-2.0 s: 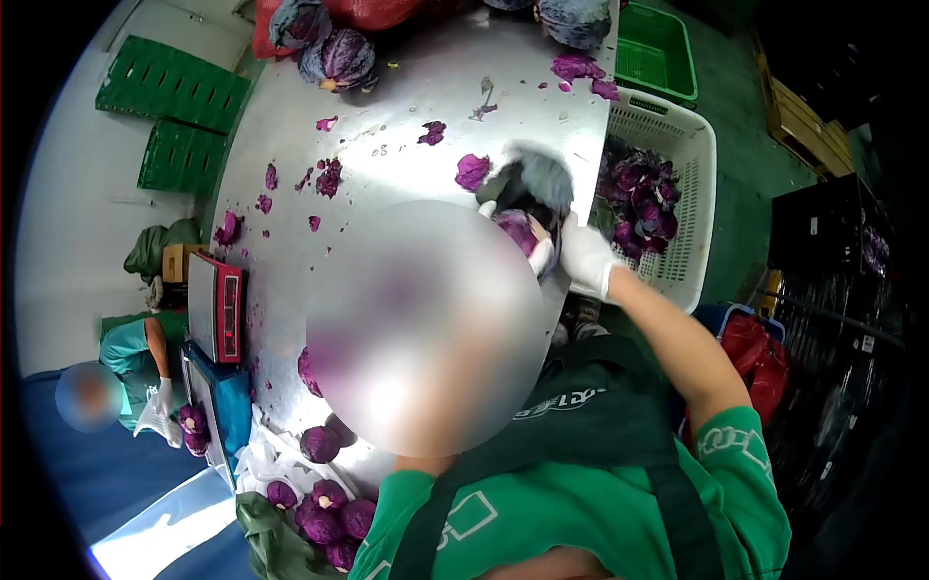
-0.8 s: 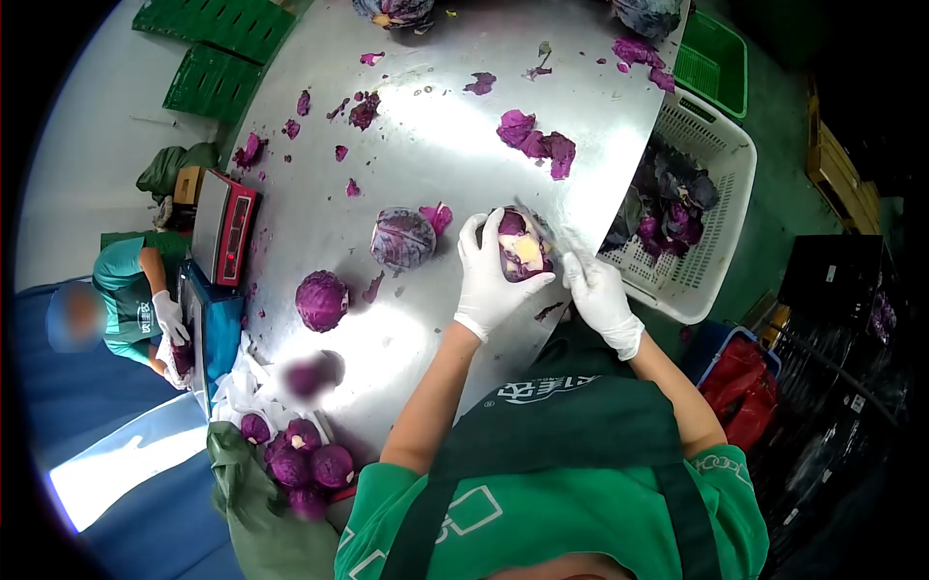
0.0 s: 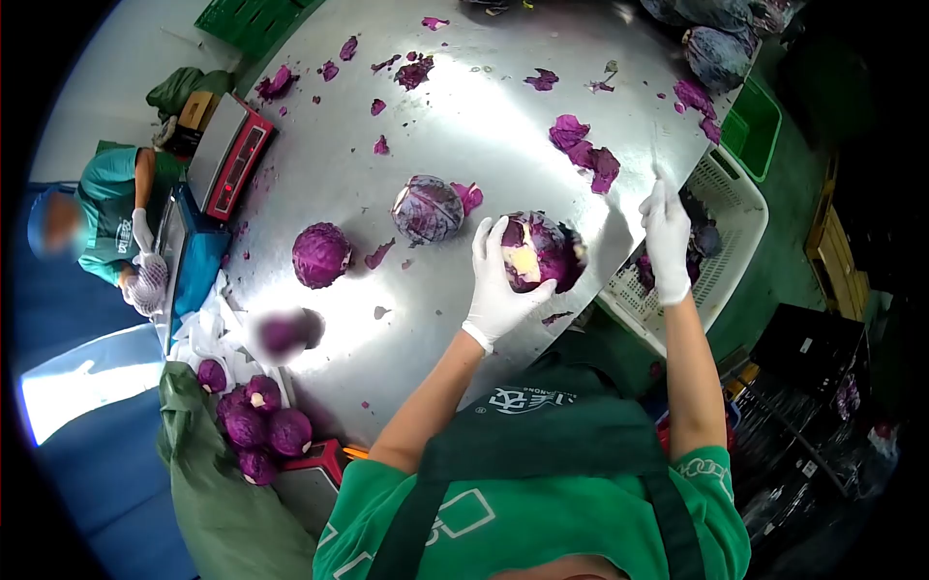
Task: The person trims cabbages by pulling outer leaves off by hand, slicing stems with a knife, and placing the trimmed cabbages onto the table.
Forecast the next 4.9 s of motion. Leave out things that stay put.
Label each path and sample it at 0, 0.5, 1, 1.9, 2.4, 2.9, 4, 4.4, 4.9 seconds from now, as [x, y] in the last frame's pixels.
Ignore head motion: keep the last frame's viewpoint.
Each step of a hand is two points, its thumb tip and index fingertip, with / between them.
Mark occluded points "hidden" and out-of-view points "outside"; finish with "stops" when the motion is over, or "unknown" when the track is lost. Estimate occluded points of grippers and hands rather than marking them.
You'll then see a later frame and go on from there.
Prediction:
large red cabbage: [536, 251] [536, 242] [549, 246] [555, 263] [527, 258] [528, 236] [535, 233] [524, 253] [532, 231]
knife: [656, 168] [532, 233] [573, 195] [579, 183] [563, 219] [612, 207] [587, 195] [545, 208] [542, 238]
large gray-edged purple leaf: hidden hidden hidden hidden [565, 236] [589, 191] [561, 137] stops
left hand: [549, 283]/[501, 217] [557, 274]/[511, 210] [560, 278]/[515, 210] [555, 308]/[552, 234] [539, 302]/[501, 224] [551, 268]/[484, 205] [553, 260]/[507, 197] [527, 292]/[507, 210] [546, 267]/[502, 194]
right hand: [654, 182]/[651, 165] [558, 256]/[555, 216] [589, 207]/[588, 197] [589, 191]/[594, 192] [546, 253]/[565, 226] [588, 224]/[608, 211] [590, 207]/[587, 209] [551, 227]/[551, 213] [556, 261]/[567, 214]

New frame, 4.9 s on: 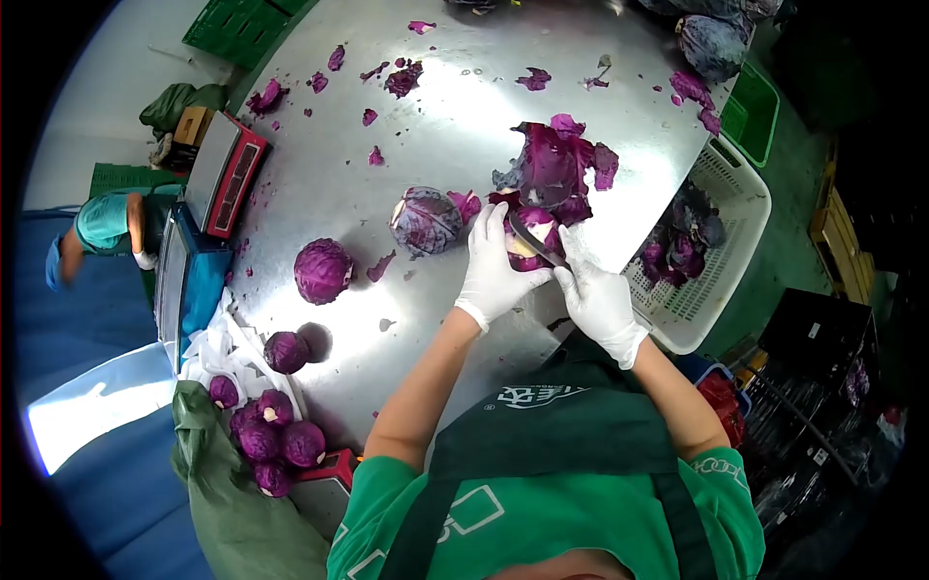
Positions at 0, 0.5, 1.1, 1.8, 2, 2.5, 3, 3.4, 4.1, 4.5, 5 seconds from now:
large red cabbage: [531, 239] [536, 247] [513, 258] [547, 255] [553, 249] [516, 241] [550, 236] [551, 243] [552, 253] [553, 258] [538, 263]
knife: [541, 246] [568, 192] [600, 196] [537, 227] [578, 189] [554, 222] [576, 205] [565, 207] [548, 211] [551, 217] [569, 201]
left hand: [547, 274]/[498, 203] [555, 275]/[506, 212] [531, 291]/[478, 226] [560, 277]/[534, 206] [562, 276]/[544, 206] [546, 256]/[475, 217] [566, 274]/[523, 200] [570, 264]/[526, 199] [551, 292]/[537, 213] [547, 289]/[547, 213] [525, 299]/[521, 226]
right hand: [557, 269]/[565, 221] [576, 213]/[574, 189] [596, 180]/[603, 167] [565, 233]/[575, 223] [584, 210]/[590, 200] [555, 229]/[558, 226] [586, 230]/[583, 205] [572, 235]/[572, 206] [561, 251]/[558, 216] [570, 250]/[574, 220] [552, 226]/[554, 215]

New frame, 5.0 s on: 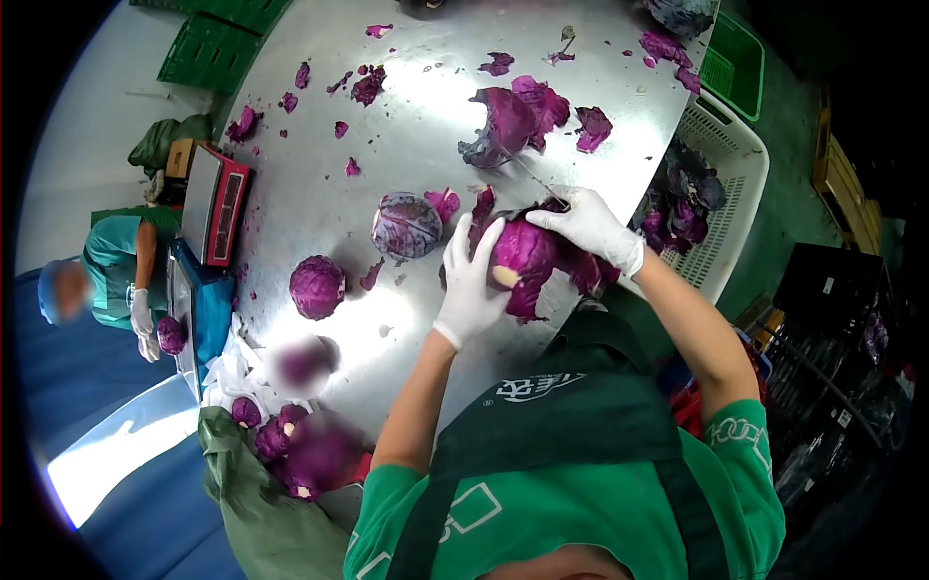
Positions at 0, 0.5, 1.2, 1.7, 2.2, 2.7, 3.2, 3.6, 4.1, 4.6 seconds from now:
large red cabbage: [520, 254] [491, 257] [518, 239] [519, 263] [507, 250] [504, 252] [432, 290] [259, 349] [247, 339] [237, 327]
knife: [543, 186] [603, 122] [544, 211] [600, 179] [527, 244] [574, 184] [501, 210] [479, 218] [473, 242] [641, 159]
bright purple cabbage: [318, 287] [318, 287] [318, 287] [318, 287] [318, 287] [318, 287] [318, 287] [318, 287] [318, 287] [287, 300]
purple cabbage leaf: [549, 212] [594, 139] [607, 138] [607, 138] [607, 138] [607, 138] [607, 138] [607, 138] [607, 138] [607, 128]
left hand: [512, 291]/[495, 220] [498, 259]/[456, 228] [459, 229]/[523, 212] [499, 254]/[499, 217] [459, 238]/[507, 219] [462, 245]/[520, 232] [363, 304]/[396, 269] [235, 356]/[230, 363] [245, 296]/[222, 293] [259, 301]/[240, 295]
right hand: [527, 215]/[531, 202] [611, 149]/[620, 138] [546, 274]/[550, 193] [603, 196]/[590, 187] [533, 269]/[533, 218] [552, 226]/[548, 187] [476, 251]/[469, 239] [469, 256]/[466, 248] [457, 260]/[456, 240] [615, 147]/[629, 128]

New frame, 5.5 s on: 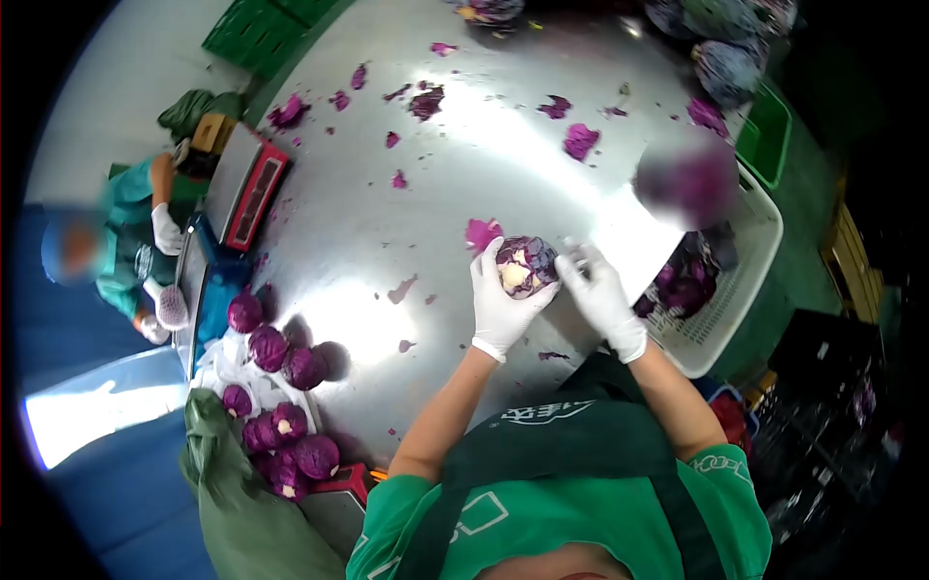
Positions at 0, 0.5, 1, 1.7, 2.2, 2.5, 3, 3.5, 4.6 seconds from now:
knife: [572, 254] [591, 284] [598, 248] [553, 285] [609, 245] [572, 273] [595, 271] [586, 264] [574, 252]
small gray-veined red cabbage: [525, 267] [558, 280] [564, 291] [548, 291] [538, 292] [552, 293] stops
left hand: [553, 286]/[498, 238] [578, 301]/[542, 249] [576, 315]/[544, 257] [565, 316]/[523, 260] [562, 316]/[499, 271] [567, 323]/[526, 258] [572, 319]/[530, 262] [573, 317]/[530, 257] [564, 316]/[530, 256]
right hand: [559, 261]/[567, 244] [593, 292]/[590, 267] [607, 252]/[605, 248] [569, 304]/[572, 268] [602, 246]/[604, 231] [577, 288]/[578, 257] [600, 288]/[606, 257] [589, 277]/[588, 259] [564, 274]/[580, 232]

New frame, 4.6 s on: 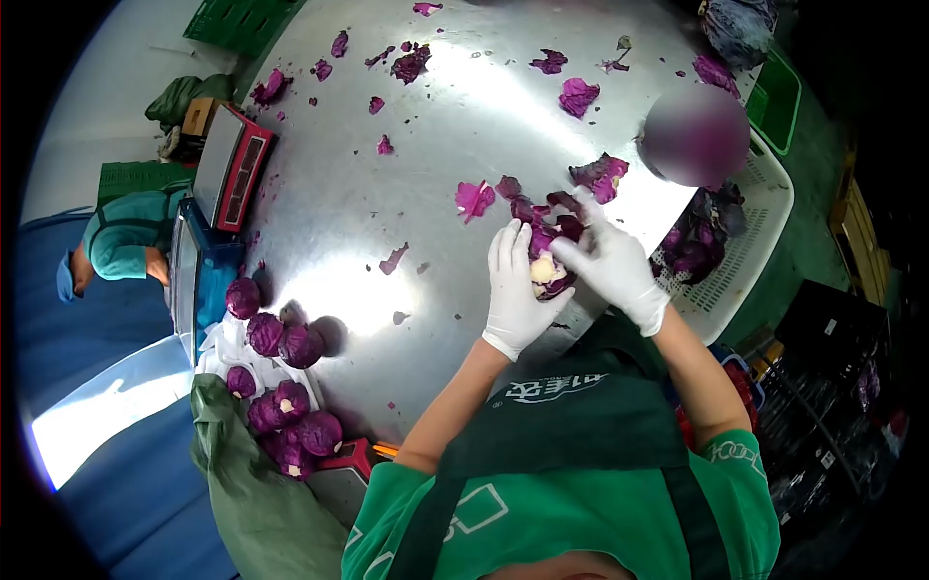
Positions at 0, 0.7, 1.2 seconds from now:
knife: [572, 217] [570, 173] [551, 248]
small gray-veined red cabbage: [549, 262] [530, 259] [533, 248]
left hand: [562, 286]/[523, 222] [553, 286]/[499, 229] [556, 277]/[501, 213]
right hand: [560, 242]/[578, 195] [568, 205]/[578, 179] [568, 272]/[566, 238]

